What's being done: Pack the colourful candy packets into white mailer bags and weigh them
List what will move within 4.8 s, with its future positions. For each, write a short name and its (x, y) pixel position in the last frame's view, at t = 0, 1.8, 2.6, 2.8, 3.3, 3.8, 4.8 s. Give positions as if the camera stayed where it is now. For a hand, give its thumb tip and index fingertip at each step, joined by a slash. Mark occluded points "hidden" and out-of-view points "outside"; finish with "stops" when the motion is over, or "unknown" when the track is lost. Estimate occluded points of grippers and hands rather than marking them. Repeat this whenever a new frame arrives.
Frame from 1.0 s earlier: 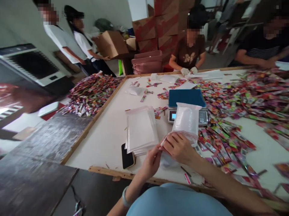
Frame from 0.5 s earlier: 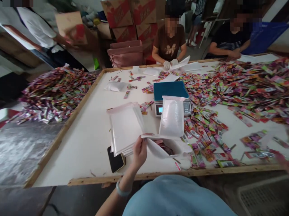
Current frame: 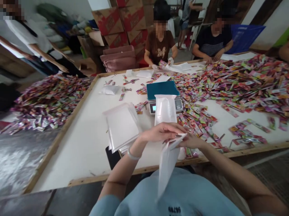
white bubble mailer bag: (168, 161) (126, 105) (127, 87) stops
white bubble mailer bag: (166, 110) (166, 112) (174, 149) (176, 151) (170, 160) (167, 155) (166, 112)
left hand: (177, 137)/(183, 138) (109, 104)/(117, 111) (163, 154)/(161, 146) (167, 157)/(168, 152) (161, 163)/(167, 160) (144, 159)/(153, 153) (149, 99)/(144, 111)
right hand: (170, 145)/(168, 140) (157, 105)/(156, 107) (175, 148)/(173, 152) (171, 156)/(167, 162) (162, 159)/(158, 163) unknown

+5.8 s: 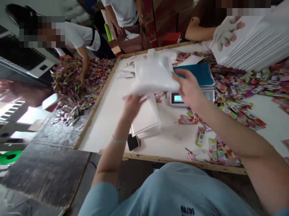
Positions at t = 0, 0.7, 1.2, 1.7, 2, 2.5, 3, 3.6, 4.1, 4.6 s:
white bubble mailer bag: (154, 73) (144, 56) stops
bunch of colourful candy packets: hidden (192, 116) (186, 119) (187, 135) (182, 133) (189, 132) (188, 131) (190, 140) (189, 139) (187, 137)
left hand: (140, 95)/(141, 98) (193, 126)/(193, 118) (186, 123)/(187, 121) (195, 135)/(192, 136) (194, 135)/(188, 137) unknown
right hand: (169, 74)/(174, 76) (215, 129)/(217, 121) (216, 123)/(219, 121) (191, 145)/(192, 137) (210, 141)/(214, 135) (200, 141)/(200, 134) (197, 138)/(195, 132) (239, 131)/(246, 128) (254, 126)/(258, 123) (229, 108)/(233, 106)

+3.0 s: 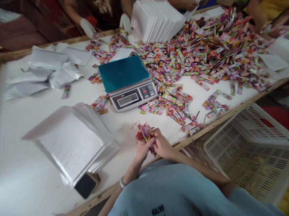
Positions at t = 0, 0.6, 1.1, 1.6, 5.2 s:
white bubble mailer bag: (65, 143) (65, 143) (65, 143) (65, 143) (144, 165)
bunch of colourful candy packets: (146, 136) (149, 145) (148, 145) (146, 144) hidden
right hand: (156, 139)/(152, 134) (182, 113)/(185, 108) (187, 107)/(189, 103) (170, 97)/(172, 95) unknown

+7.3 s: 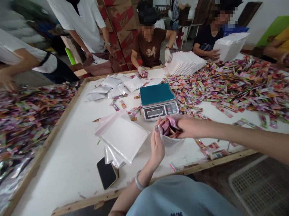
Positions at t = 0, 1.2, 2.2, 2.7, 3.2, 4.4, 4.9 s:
white bubble mailer bag: (171, 137) (162, 140) hidden hidden (153, 138) (165, 145) (167, 145)
bunch of colourful candy packets: (170, 127) (162, 139) hidden hidden (159, 139) hidden hidden
left hand: (159, 127)/(165, 118) (142, 141)/(144, 127) unknown

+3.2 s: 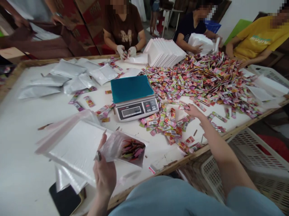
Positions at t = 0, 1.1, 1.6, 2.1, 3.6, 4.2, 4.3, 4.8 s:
white bubble mailer bag: (125, 149) (138, 162) (140, 163) (137, 143) (147, 145) (153, 154) (154, 154) (153, 158)
left hand: (102, 150)/(104, 135) (126, 157)/(134, 135) (134, 168)/(132, 139) (124, 140)/(133, 136) (141, 141)/(141, 139) (138, 144)/(144, 137) (137, 147)/(145, 140) (140, 161)/(144, 146)

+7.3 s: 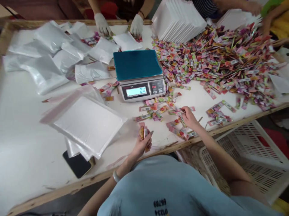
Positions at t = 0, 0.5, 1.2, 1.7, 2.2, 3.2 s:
bunch of colourful candy packets: (144, 136) (152, 132) (151, 137) (152, 137) (151, 134) hidden
small handful of candy packets: (178, 111) (174, 113) (180, 112) (181, 111) (181, 111) (187, 107)
left hand: (154, 135)/(151, 138) (163, 136)/(156, 137) (158, 138)/(156, 136) (160, 138)/(157, 136) (160, 135)/(156, 134) unknown
right hand: (181, 114)/(179, 110) (171, 118)/(170, 116) (183, 117)/(179, 114) (182, 108)/(184, 104) (182, 113)/(182, 108) (187, 111)/(187, 105)

